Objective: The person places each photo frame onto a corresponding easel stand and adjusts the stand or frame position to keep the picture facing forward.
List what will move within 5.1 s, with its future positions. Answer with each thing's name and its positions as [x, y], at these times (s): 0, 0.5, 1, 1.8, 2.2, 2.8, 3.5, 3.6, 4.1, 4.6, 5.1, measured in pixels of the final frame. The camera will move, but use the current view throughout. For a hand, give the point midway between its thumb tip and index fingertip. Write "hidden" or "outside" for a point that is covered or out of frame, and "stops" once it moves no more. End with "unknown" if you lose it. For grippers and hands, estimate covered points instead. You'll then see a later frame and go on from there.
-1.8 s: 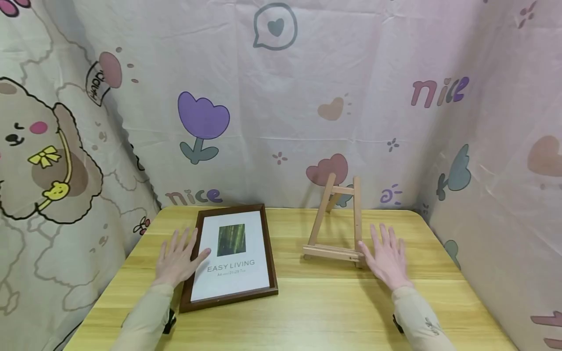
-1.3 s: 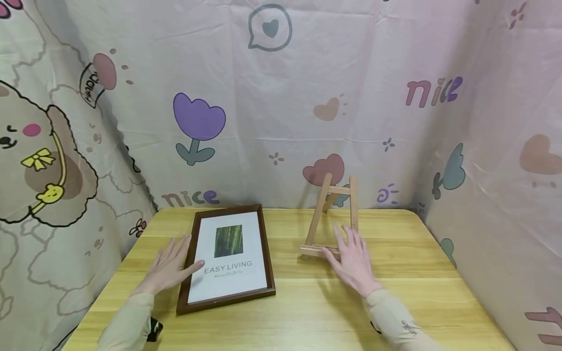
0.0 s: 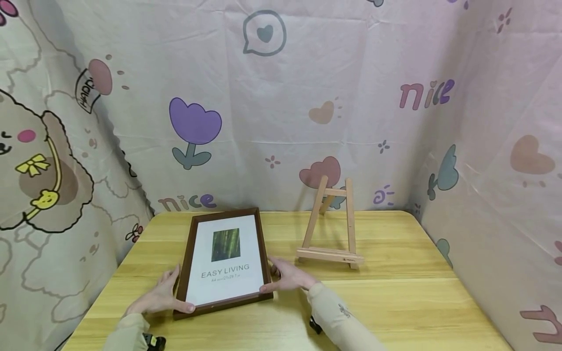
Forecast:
brown wooden photo frame: [225, 260] [225, 261] [225, 260] [225, 251] [226, 246] [226, 241] [227, 229] [228, 228] [235, 221] [246, 212] [261, 203]
left hand: [177, 288] [178, 289] [178, 289] [179, 284] [180, 280] [182, 275] [185, 268] [186, 267] [193, 263] [204, 256] [220, 247]
right hand: [258, 275] [259, 281] [259, 280] [261, 274] [261, 271] [263, 267] [265, 258] [266, 257] [274, 254] [285, 250] [299, 244]

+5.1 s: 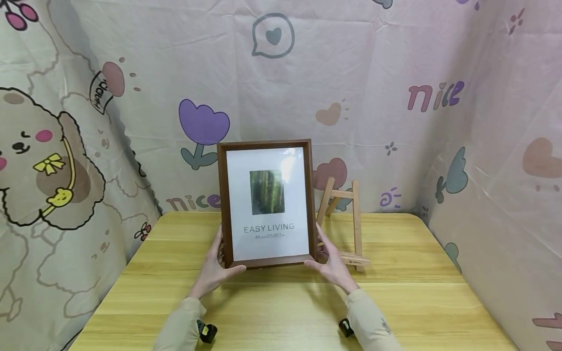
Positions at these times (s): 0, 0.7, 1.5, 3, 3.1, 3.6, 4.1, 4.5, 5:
brown wooden photo frame: [268, 204] [287, 198] [314, 195] [338, 198] stops
left hand: [227, 246] [246, 240] [272, 233] [295, 230] [295, 230] [294, 233] stops
right hand: [305, 245] [325, 241] [348, 241] [369, 245] [369, 245] [364, 245] stops

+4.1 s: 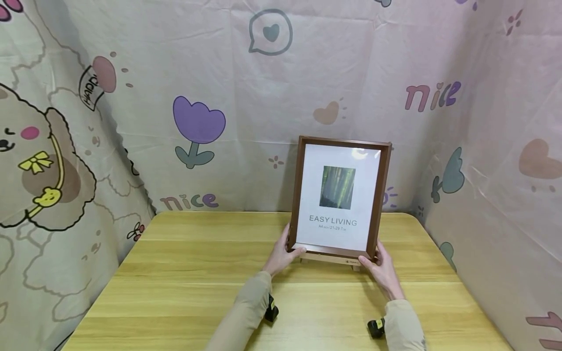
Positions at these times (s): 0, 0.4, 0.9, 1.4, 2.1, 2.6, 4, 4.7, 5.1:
brown wooden photo frame: [338, 199] [338, 199] [338, 199] [338, 199] [332, 199] [327, 198] [312, 197] [304, 196] [299, 196]
small light wooden easel: [334, 259] [334, 259] [334, 259] [333, 259] [328, 260] [322, 259] [309, 258] [301, 258] [297, 258]
left hand: [292, 236] [292, 235] [293, 236] [291, 236] [288, 236] [283, 236] [269, 237] [261, 238] [256, 239]
right hand: [362, 247] [362, 248] [362, 248] [361, 248] [357, 247] [353, 247] [339, 244] [333, 243] [328, 242]

